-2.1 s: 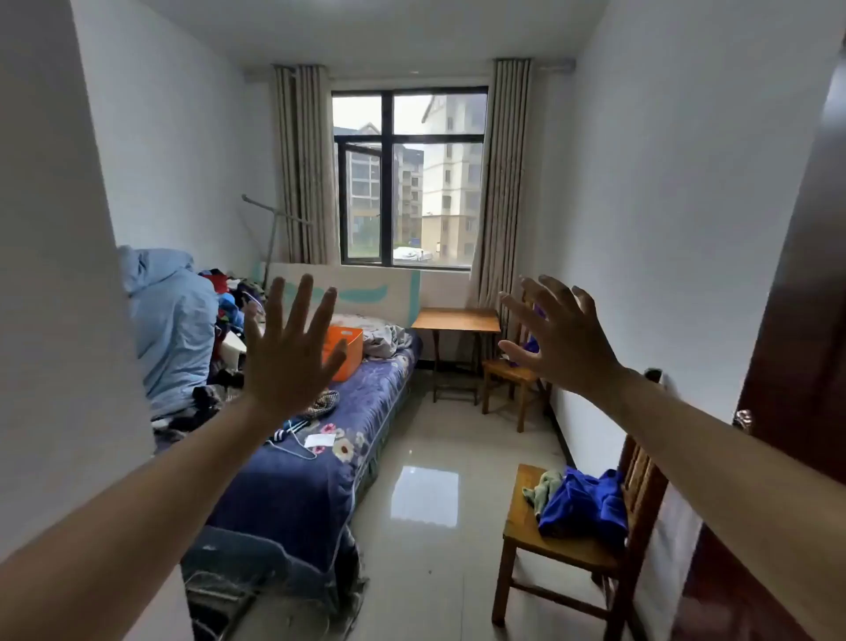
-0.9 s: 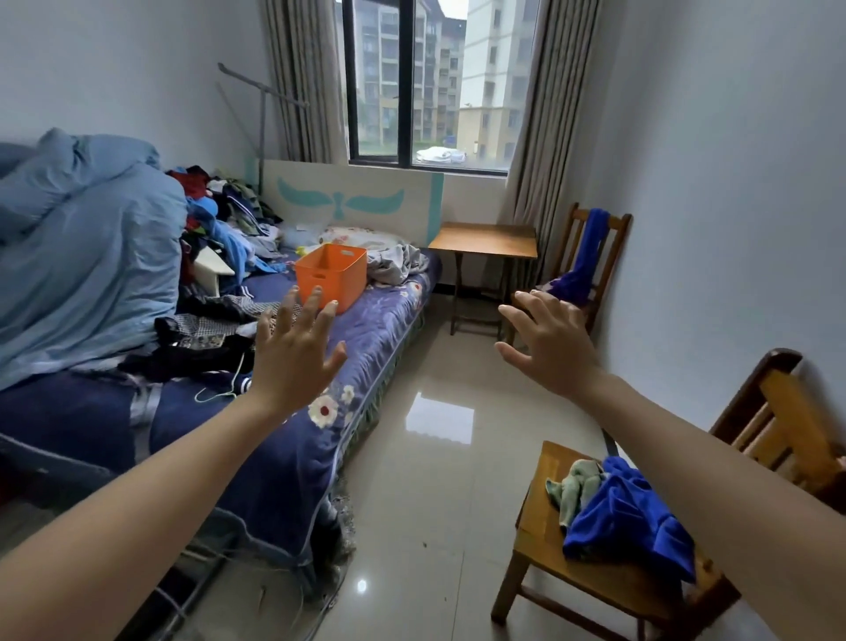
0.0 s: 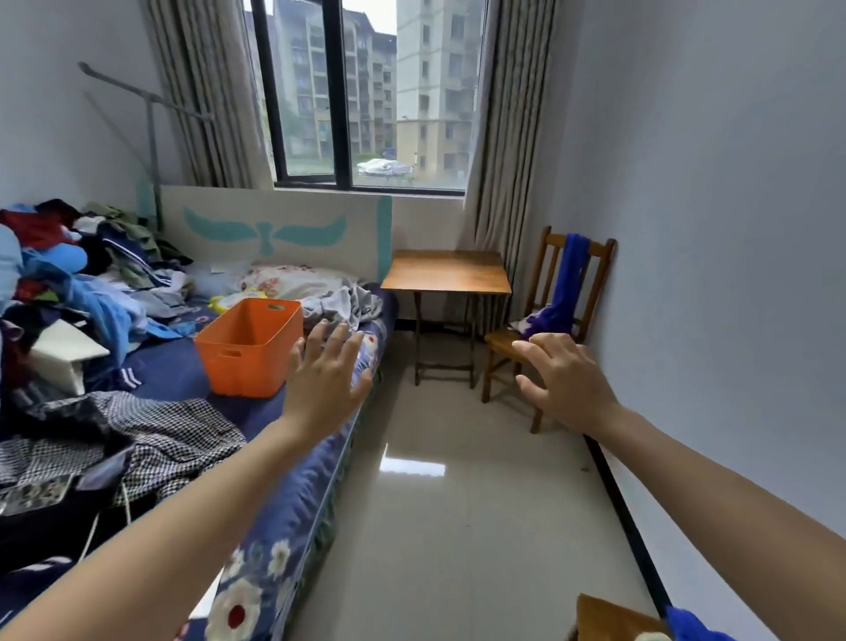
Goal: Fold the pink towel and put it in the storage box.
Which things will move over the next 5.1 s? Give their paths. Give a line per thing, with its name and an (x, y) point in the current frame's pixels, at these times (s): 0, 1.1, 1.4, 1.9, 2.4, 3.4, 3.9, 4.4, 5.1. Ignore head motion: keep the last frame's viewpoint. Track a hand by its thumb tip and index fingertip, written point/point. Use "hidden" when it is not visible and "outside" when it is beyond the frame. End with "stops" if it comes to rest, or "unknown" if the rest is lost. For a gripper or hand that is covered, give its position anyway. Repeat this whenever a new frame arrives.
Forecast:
left hand: (368, 374)/(357, 351) (392, 280)/(389, 283) (432, 269)/(429, 273) (452, 265)/(450, 261) (471, 269)/(470, 267) (505, 293)/(503, 296) (510, 301)/(508, 305) (519, 317)/(518, 320) (523, 314)/(525, 313)
right hand: (521, 381)/(521, 347) (471, 304)/(469, 287) (498, 286)/(501, 278) (510, 270)/(513, 267) (520, 279)/(523, 280) (549, 296)/(547, 296) (540, 300)/(538, 301) (534, 308)/(535, 309) (536, 306)/(534, 308)

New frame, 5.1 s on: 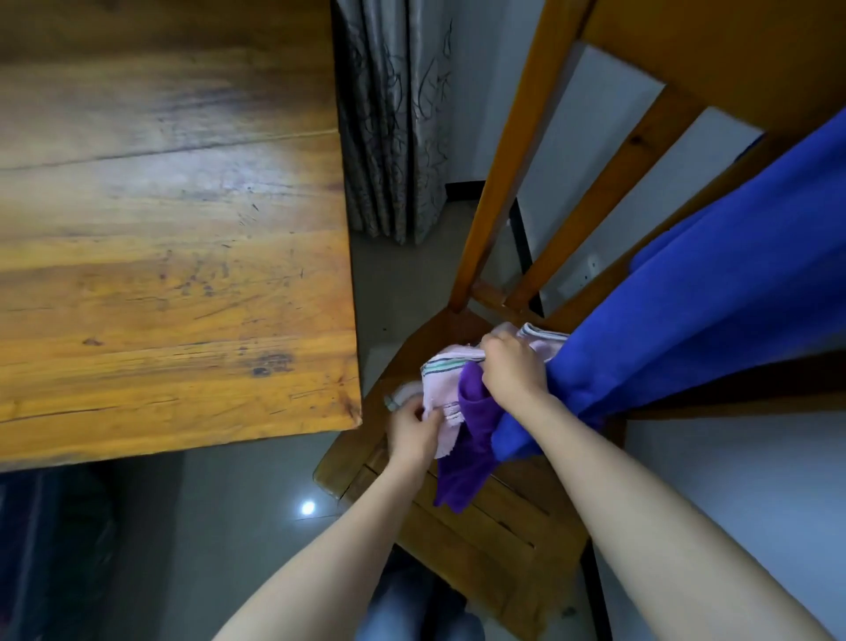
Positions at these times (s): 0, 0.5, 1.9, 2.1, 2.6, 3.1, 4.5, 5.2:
pink towel with striped edges: (452, 379) (511, 382) hidden hidden hidden hidden outside (486, 573)
left hand: (438, 408)/(445, 406) (448, 407)/(452, 387) unknown
right hand: (491, 353)/(483, 340) (622, 359)/(598, 360) unknown

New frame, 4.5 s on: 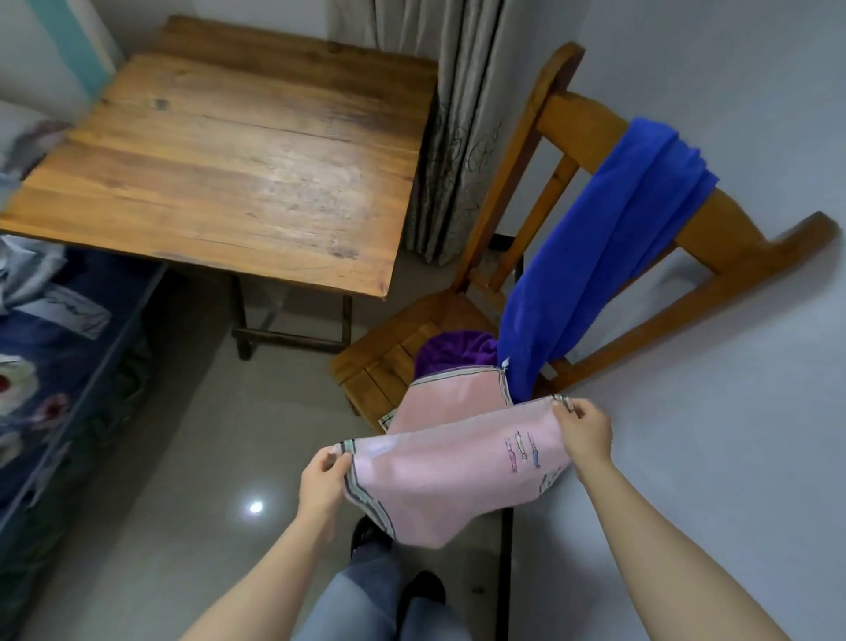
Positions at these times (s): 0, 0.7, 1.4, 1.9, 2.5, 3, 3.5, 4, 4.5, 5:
pink towel with striped edges: (449, 463) (432, 445) (467, 438) (465, 440) (465, 443) (470, 449) (481, 409) (466, 326) (446, 339) (443, 290)
left hand: (348, 456)/(354, 453) (350, 426)/(351, 423) (407, 425)/(411, 425) (403, 411)/(403, 411) (414, 417)/(419, 424) (402, 413)/(403, 420) (359, 371)/(363, 362) (297, 254)/(310, 240) (294, 256)/(293, 244) (309, 223)/(308, 212)
right hand: (556, 402)/(555, 407) (499, 372)/(498, 374) (546, 389)/(551, 379) (552, 390)/(554, 389) (550, 394)/(553, 391) (569, 407)/(571, 404) (630, 366)/(634, 359) (673, 251)/(675, 250) (631, 241)/(625, 246) (610, 213)/(610, 216)

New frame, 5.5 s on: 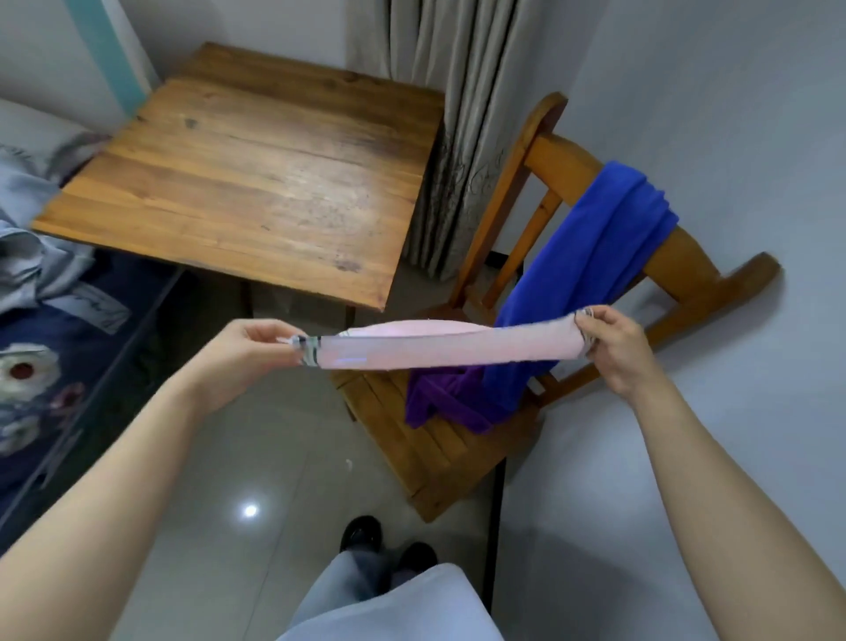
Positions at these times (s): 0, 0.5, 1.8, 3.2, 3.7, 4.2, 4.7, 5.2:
pink towel with striped edges: (436, 346) (422, 449) (421, 444) (434, 455) (436, 457) (459, 462) (425, 458) (413, 458)
left hand: (310, 360)/(317, 348) (337, 478)/(341, 474) (354, 411)/(352, 408) (348, 503)/(366, 461) (407, 461)/(417, 432) (395, 466)/(400, 436) (389, 424)/(398, 428) (392, 428)/(376, 413)
right hand: (573, 314)/(571, 312) (513, 455)/(517, 453) (483, 410)/(493, 407) (504, 505)/(502, 490) (499, 484)/(508, 483) (536, 484)/(535, 476) (405, 481)/(402, 472) (416, 461)/(412, 457)

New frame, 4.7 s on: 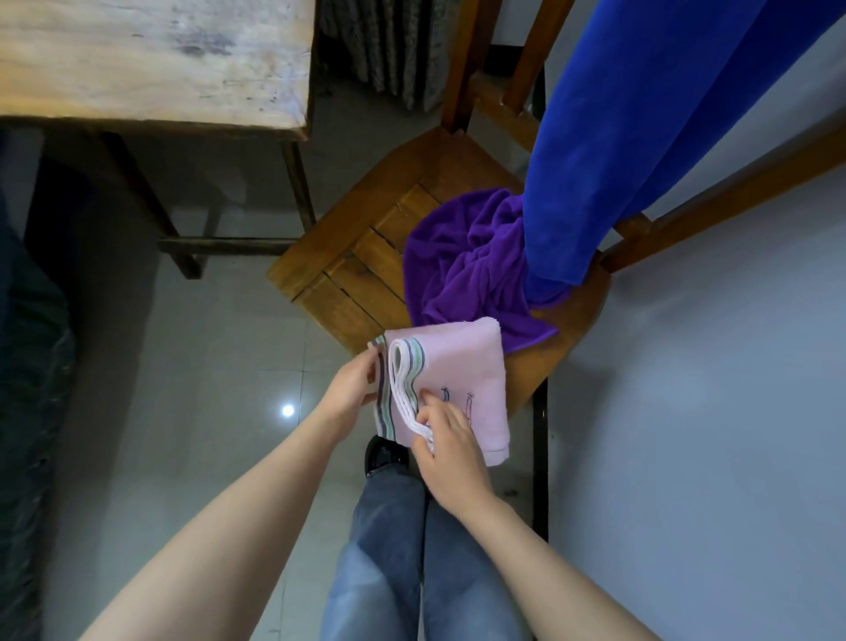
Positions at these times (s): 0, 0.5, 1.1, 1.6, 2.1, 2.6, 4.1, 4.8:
pink towel with striped edges: (447, 383) (427, 385) (436, 385) (434, 383) (437, 374) (508, 357) hidden hidden
left hand: (380, 342)/(397, 343) (386, 347)/(357, 326) (426, 376)/(413, 326) (423, 451)/(442, 399) (422, 418)/(434, 393) (606, 420)/(470, 324) unknown
right hand: (421, 427)/(415, 412) (434, 393)/(427, 382) (435, 388)/(441, 341) (472, 466)/(451, 418) (480, 416)/(469, 413) (551, 346)/(532, 303) unknown

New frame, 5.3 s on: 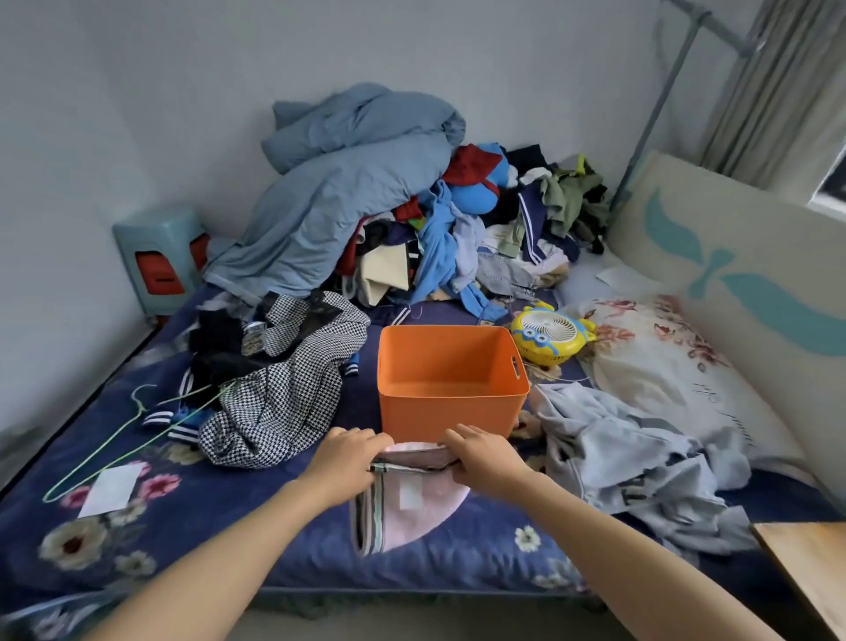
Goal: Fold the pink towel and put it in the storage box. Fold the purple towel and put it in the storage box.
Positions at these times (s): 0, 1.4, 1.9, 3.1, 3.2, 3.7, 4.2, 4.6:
pink towel with striped edges: (410, 496) (434, 364) (419, 379) (414, 390) (414, 390) (414, 390) (414, 390) hidden
left hand: (369, 464)/(390, 446) (412, 352)/(424, 353) (405, 391)/(412, 385) (408, 387)/(409, 386) (408, 376)/(408, 375) (420, 334)/(425, 329) (541, 408)/(547, 403) outside
right hand: (462, 458)/(451, 439) (456, 367)/(454, 361) (446, 399)/(432, 386) (449, 389)/(440, 384) (451, 378)/(445, 375) (475, 364)/(477, 348) (595, 495)/(614, 485) outside

